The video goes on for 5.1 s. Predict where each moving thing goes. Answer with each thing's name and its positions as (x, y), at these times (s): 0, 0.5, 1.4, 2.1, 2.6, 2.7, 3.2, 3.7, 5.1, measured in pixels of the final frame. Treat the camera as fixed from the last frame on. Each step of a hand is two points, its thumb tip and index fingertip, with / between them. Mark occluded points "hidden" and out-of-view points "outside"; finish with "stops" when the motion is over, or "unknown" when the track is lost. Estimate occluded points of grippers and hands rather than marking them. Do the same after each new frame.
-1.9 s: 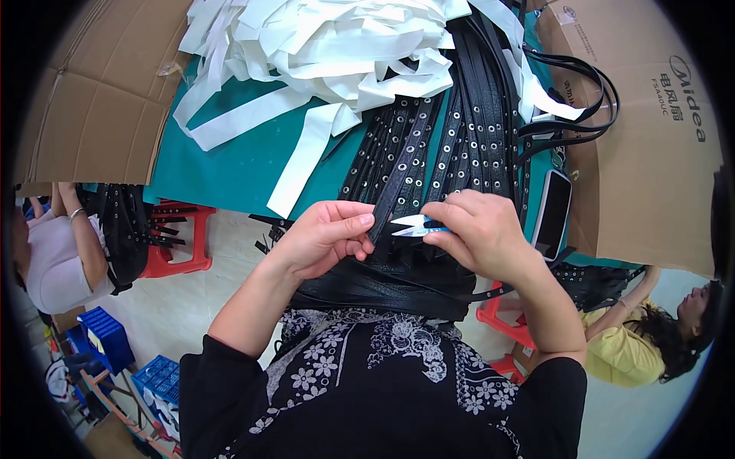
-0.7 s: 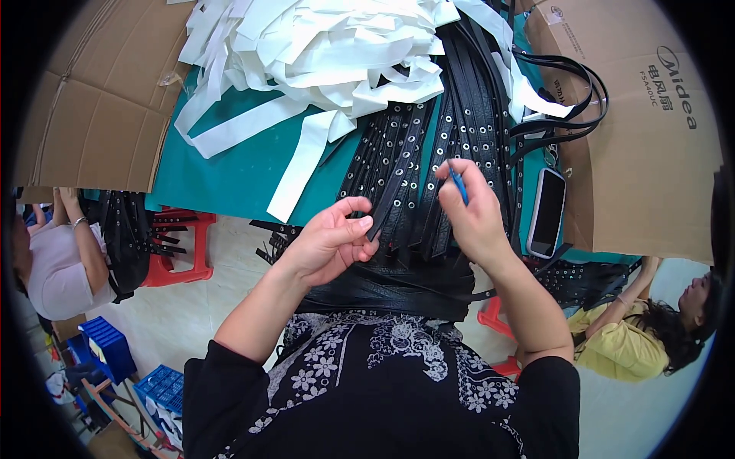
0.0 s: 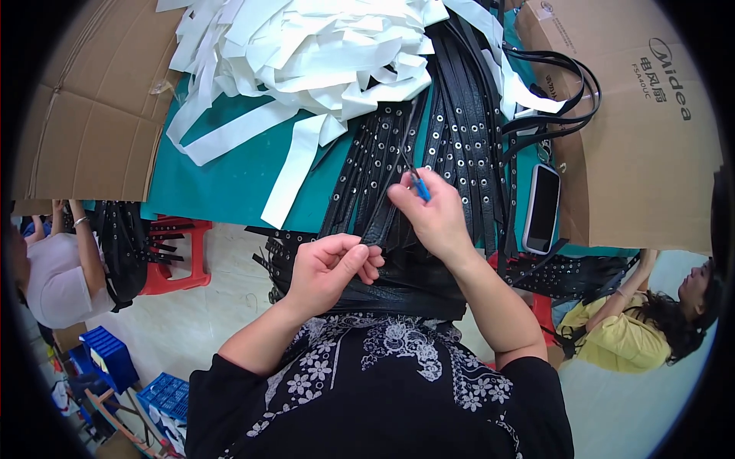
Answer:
blue-handled thread snips: (418, 182) (431, 244) (408, 237) (451, 202) (414, 192) (416, 194) (433, 206) (452, 192) (511, 206)
black leather strap with eyelets: (399, 164) (431, 175) (425, 168) (399, 163) (398, 156) (407, 157) (433, 155) (408, 157) (389, 251)
left hand: (363, 249)/(375, 253) (397, 248)/(400, 261) (381, 245)/(385, 261) (347, 236)/(353, 253) (356, 252)/(356, 270) (358, 249)/(356, 266) (388, 175)/(395, 167) (394, 201)/(399, 170) (262, 328)/(258, 322)
right hand: (401, 188)/(408, 190) (425, 255)/(437, 240) (410, 248)/(425, 234) (437, 197)/(421, 206) (397, 190)/(387, 199) (403, 194)/(393, 198) (420, 206)/(409, 207) (441, 174)/(417, 187) (481, 219)/(505, 205)

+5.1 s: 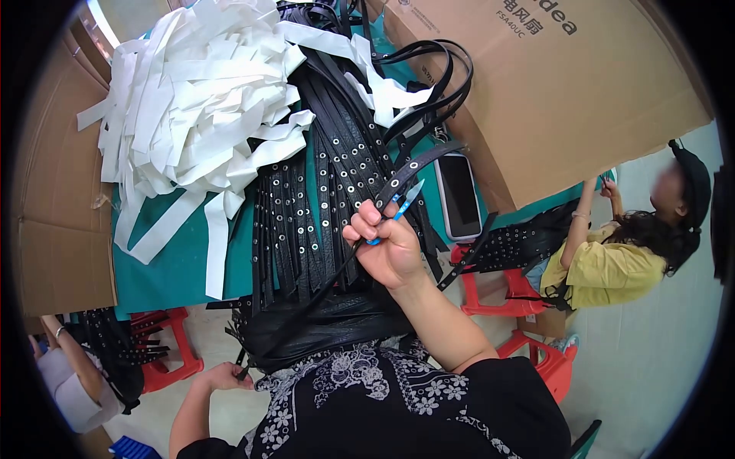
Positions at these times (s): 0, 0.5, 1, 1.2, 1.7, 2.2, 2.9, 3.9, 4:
blue-handled thread snips: (399, 210) (491, 295) (429, 290) (351, 289) (325, 274) (331, 249) (302, 268) (309, 287) (309, 287)
black leather strap with eyelets: (324, 289) (353, 328) (341, 335) hidden hidden hidden hidden hidden hidden
black leather strap with eyelets: hidden hidden (315, 227) (312, 226) (305, 210) (296, 209) (290, 212) (290, 218) (290, 218)
left hand: (252, 391)/(248, 387) (246, 368)/(243, 371) (309, 316)/(312, 311) (309, 304)/(314, 294) (302, 300)/(299, 278) (287, 294)/(296, 282) (274, 297)/(288, 283) (275, 289)/(291, 290) (276, 288)/(292, 289)
right hand: (374, 234)/(391, 212) (466, 279)/(479, 287) (413, 290)/(424, 285) (351, 294)/(354, 277) (330, 278)/(329, 258) (331, 262)/(331, 246) (314, 276)/(313, 258) (319, 294)/(318, 275) (319, 294)/(318, 275)

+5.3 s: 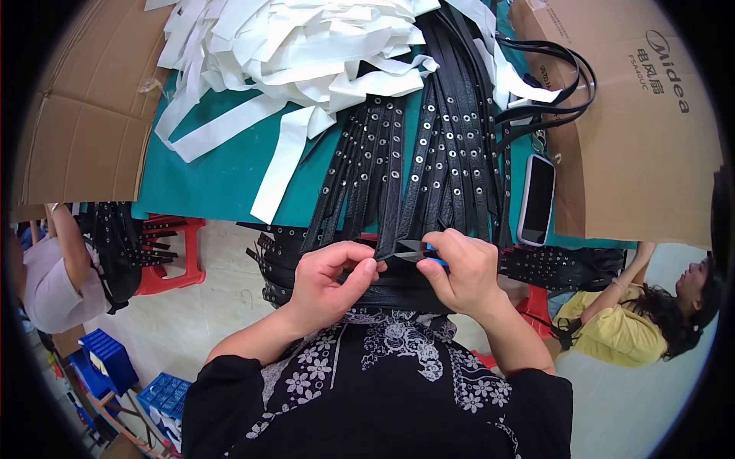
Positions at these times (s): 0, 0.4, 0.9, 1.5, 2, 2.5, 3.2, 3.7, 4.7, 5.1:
blue-handled thread snips: (423, 251) (408, 256) (404, 253) (419, 214) (418, 215) (445, 227) (420, 241) (459, 207) (415, 207) (417, 216)
black leather strap with eyelets: (395, 166) (399, 168) (398, 167) (405, 165) (421, 162) (405, 157) (411, 158) (416, 158) stops
left hand: (370, 264)/(377, 259) (374, 267)/(379, 263) (371, 269)/(371, 262) (357, 252)/(361, 250) (355, 218)/(355, 235) (380, 256)/(381, 237) (391, 258)/(393, 240) (365, 241)/(380, 246) (371, 264)/(361, 235) (349, 244)/(358, 241)
right hand: (419, 262)/(431, 245) (406, 267)/(421, 251) (405, 265)/(423, 251) (397, 219)/(385, 225) (404, 214)/(393, 216) (444, 231)/(432, 207) (422, 250)/(423, 229) (440, 202)/(427, 204) (392, 201)/(380, 214) (390, 221)/(384, 217)

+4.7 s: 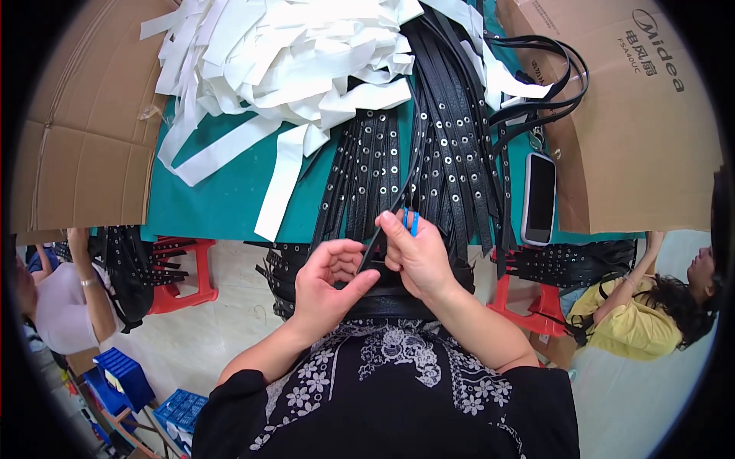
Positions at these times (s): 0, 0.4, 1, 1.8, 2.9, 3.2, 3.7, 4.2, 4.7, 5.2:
blue-handled thread snips: (411, 216) (414, 225) (423, 228) (417, 236) (507, 167) (538, 202) (561, 311) (418, 261) (412, 235) (390, 244)
black leather strap with eyelets: (412, 172) (411, 170) (395, 172) (397, 160) (346, 242) (386, 288) (396, 321) hidden hidden hidden
left hand: (371, 275)/(359, 247) (348, 256)/(357, 253) (376, 271)/(363, 249) (400, 178)/(399, 145) (249, 365)/(242, 356) (234, 336)/(228, 333) (277, 311)/(271, 299) (301, 296)/(301, 288) (363, 256)/(362, 244) (364, 261)/(363, 247)
right hand: (387, 212)/(377, 225) (388, 231)/(381, 228) (405, 226)/(396, 236) (391, 237)/(390, 248) (471, 165)/(491, 170) (521, 224)/(529, 200) (550, 308)/(557, 314) (398, 261)/(410, 260) (414, 243)/(422, 226) (391, 256)/(397, 232)

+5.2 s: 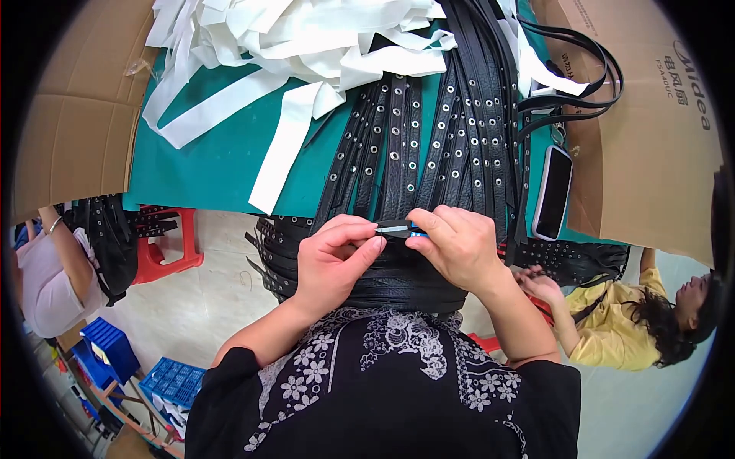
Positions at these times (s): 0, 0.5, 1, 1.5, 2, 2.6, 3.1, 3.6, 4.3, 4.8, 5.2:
blue-handled thread snips: (408, 229) (410, 230) (416, 231) (433, 204) (427, 209) (453, 213) (439, 210) (450, 205) (452, 223) (441, 228) (434, 224)
black leather strap with eyelets: (395, 149) (397, 149) (400, 153) (403, 154) (397, 153) (406, 129) (417, 123) (426, 132) (428, 136) (425, 145) (433, 144)
left hand: (377, 246)/(377, 231) (380, 243)/(380, 226) (387, 240)/(387, 224) (388, 249)/(392, 240) (394, 272)/(390, 247) (393, 256)/(393, 219) (395, 249)/(404, 214) (389, 243)/(401, 213) (391, 243)/(397, 210) (396, 248)/(403, 237) (386, 241)/(399, 240)
right hand: (409, 243)/(417, 217) (407, 242)/(419, 220) (415, 240)/(425, 220) (409, 209)/(408, 213) (399, 219)/(401, 221) (446, 225)/(457, 204) (434, 222)/(448, 201) (450, 212)/(462, 196) (454, 232)/(469, 211) (444, 240)/(458, 212) (440, 237)/(454, 208)

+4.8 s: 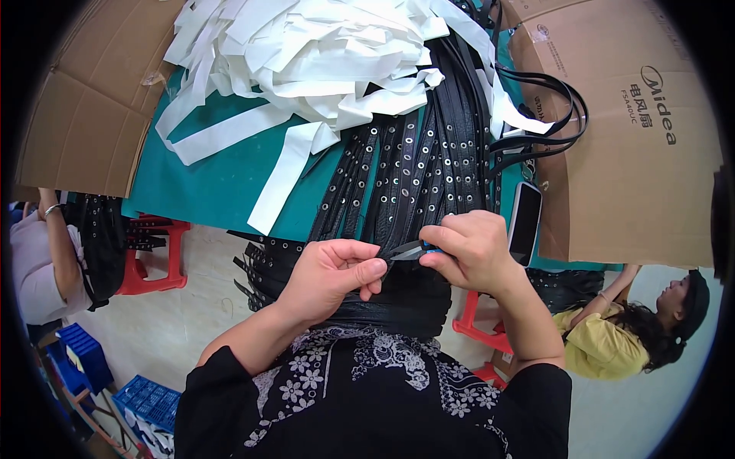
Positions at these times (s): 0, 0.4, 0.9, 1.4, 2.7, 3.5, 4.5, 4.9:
blue-handled thread snips: (417, 249) (411, 246) (398, 234) (406, 223) (353, 206) (361, 177) (394, 200) (391, 205)
black leather strap with eyelets: (405, 179) (411, 178) (405, 170) (389, 168) (375, 153) (377, 144) (381, 156) (377, 159)
left hand: (379, 265)/(384, 257) (370, 258)/(382, 258) (354, 245)/(362, 259) (333, 247)/(347, 256) (306, 237)/(334, 230) (307, 239)/(333, 232) (317, 265)/(342, 281) (313, 226)/(349, 246)
right hand: (420, 259)/(432, 236) (416, 257)/(428, 232) (405, 248)/(418, 227) (383, 228)/(395, 224) (366, 213)/(379, 193) (364, 194)/(378, 180) (354, 208)/(377, 202) (349, 215)/(374, 210)

